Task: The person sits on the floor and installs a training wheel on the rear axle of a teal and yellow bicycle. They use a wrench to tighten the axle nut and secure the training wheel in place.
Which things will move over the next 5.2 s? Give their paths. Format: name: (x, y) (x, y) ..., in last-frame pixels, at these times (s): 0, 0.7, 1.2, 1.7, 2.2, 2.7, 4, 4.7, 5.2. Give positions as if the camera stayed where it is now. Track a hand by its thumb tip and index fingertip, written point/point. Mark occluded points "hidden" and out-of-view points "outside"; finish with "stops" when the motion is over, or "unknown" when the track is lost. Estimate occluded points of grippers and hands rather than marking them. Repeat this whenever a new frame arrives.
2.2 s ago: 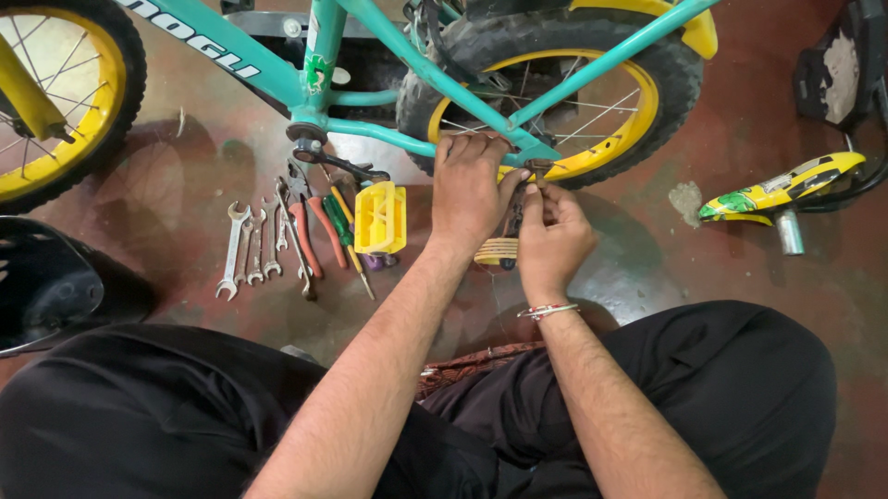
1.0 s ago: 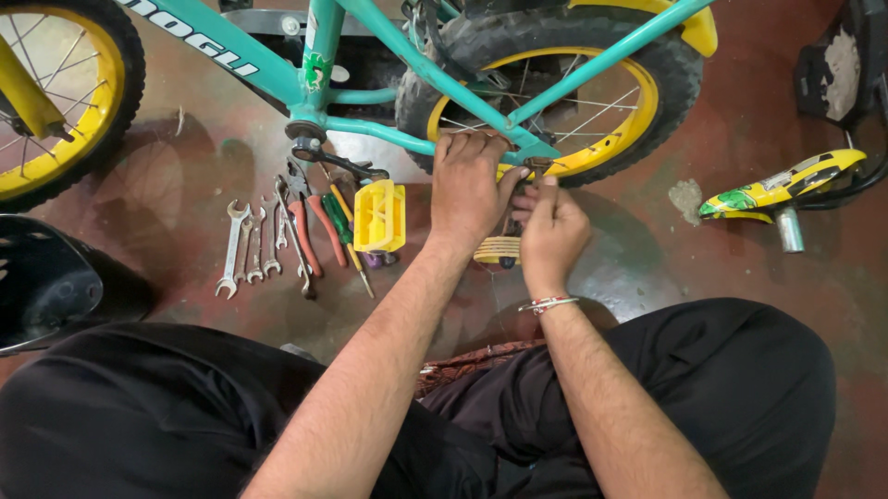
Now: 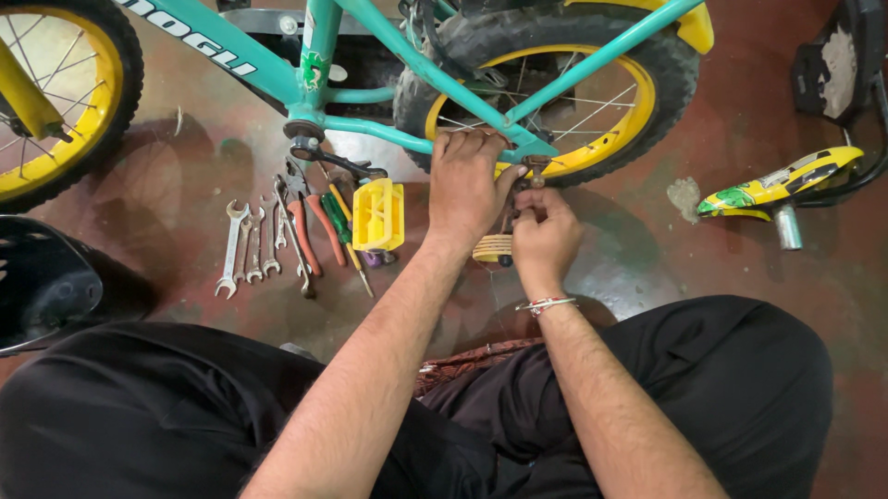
right hand: (530, 205)/(531, 191) (532, 206)/(538, 187) (529, 206)/(535, 185) (527, 203)/(538, 181) (529, 204)/(538, 186) (527, 190)/(536, 186) (553, 169)/(537, 189) stops

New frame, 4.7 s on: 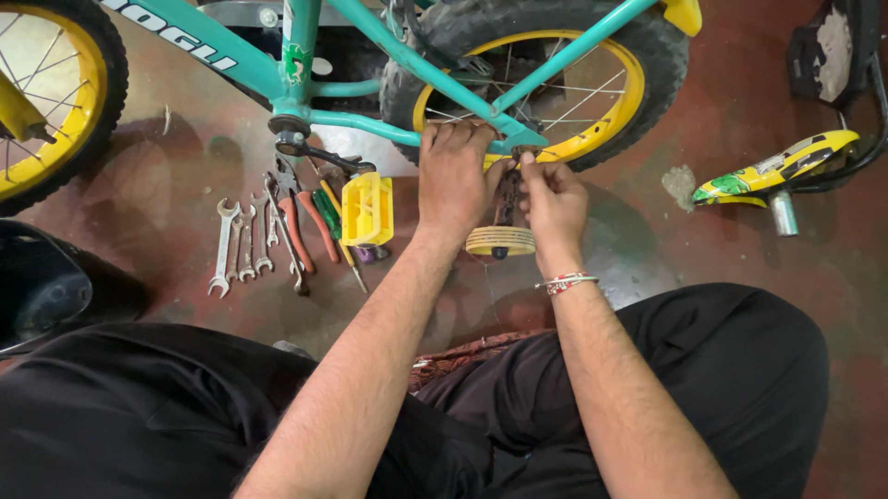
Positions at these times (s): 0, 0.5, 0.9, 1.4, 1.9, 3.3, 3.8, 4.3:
left hand: (506, 163)/(493, 131) (508, 164)/(493, 131) (503, 175)/(497, 126) (501, 178)/(490, 127) (491, 180)/(492, 127) (503, 179)/(492, 128) (505, 169)/(491, 129) (504, 169)/(492, 130)

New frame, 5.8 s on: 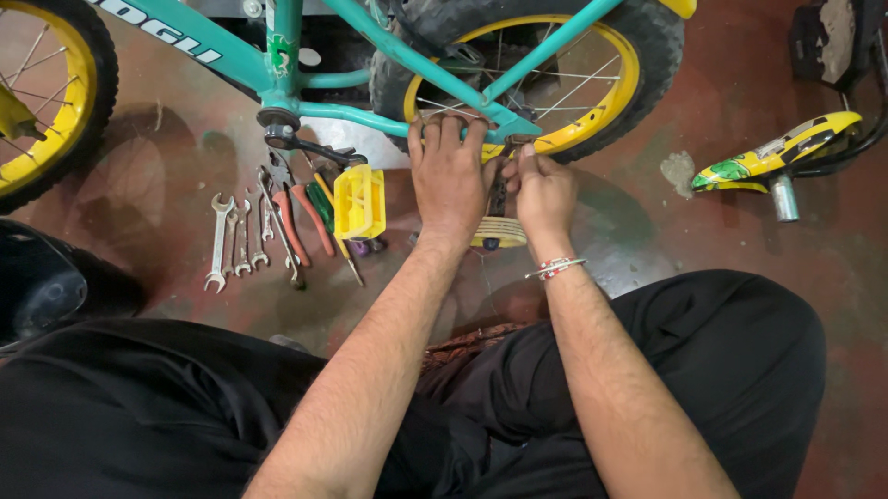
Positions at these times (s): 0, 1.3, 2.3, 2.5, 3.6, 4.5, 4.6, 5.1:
left hand: (496, 162)/(484, 120) (494, 162)/(483, 121) (492, 163)/(479, 122) (492, 163)/(478, 121) (493, 164)/(480, 120) (482, 150)/(477, 120) (490, 157)/(478, 122) (493, 161)/(477, 121)

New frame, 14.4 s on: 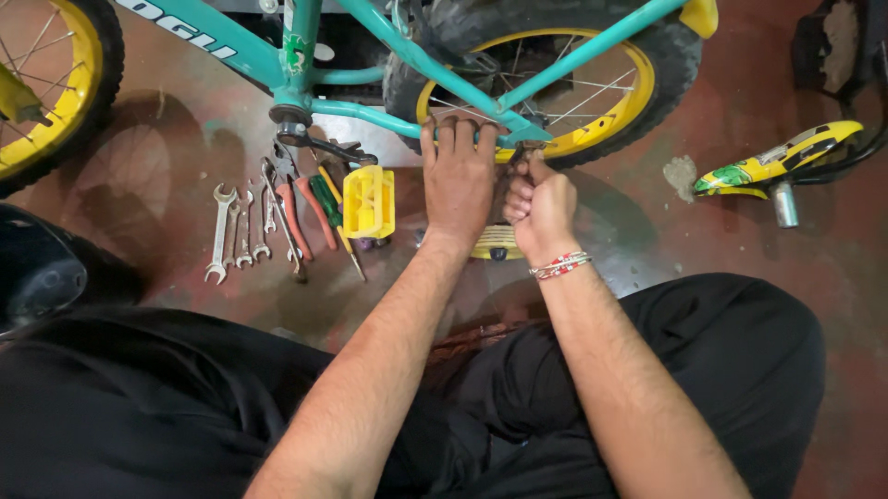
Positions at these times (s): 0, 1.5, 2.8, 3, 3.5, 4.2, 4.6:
yellow training wheel with metal bracket: (497, 237) (474, 239) stops
medium silver open-ended wrench: (246, 229) (246, 229) (246, 229) (240, 225) (249, 210) (247, 213) (400, 199)
left hand: (487, 151)/(490, 128) (211, 170)/(206, 162) (198, 176)/(195, 181) (202, 173)/(200, 179) (200, 168)/(202, 170) (196, 159)/(210, 166) (343, 178)/(358, 183)
right hand: (538, 149)/(526, 171) (251, 217)/(250, 206) (221, 221)/(236, 213) (218, 221)/(235, 212) (231, 209)/(252, 205) (220, 214)/(222, 208) (381, 221)/(389, 192)

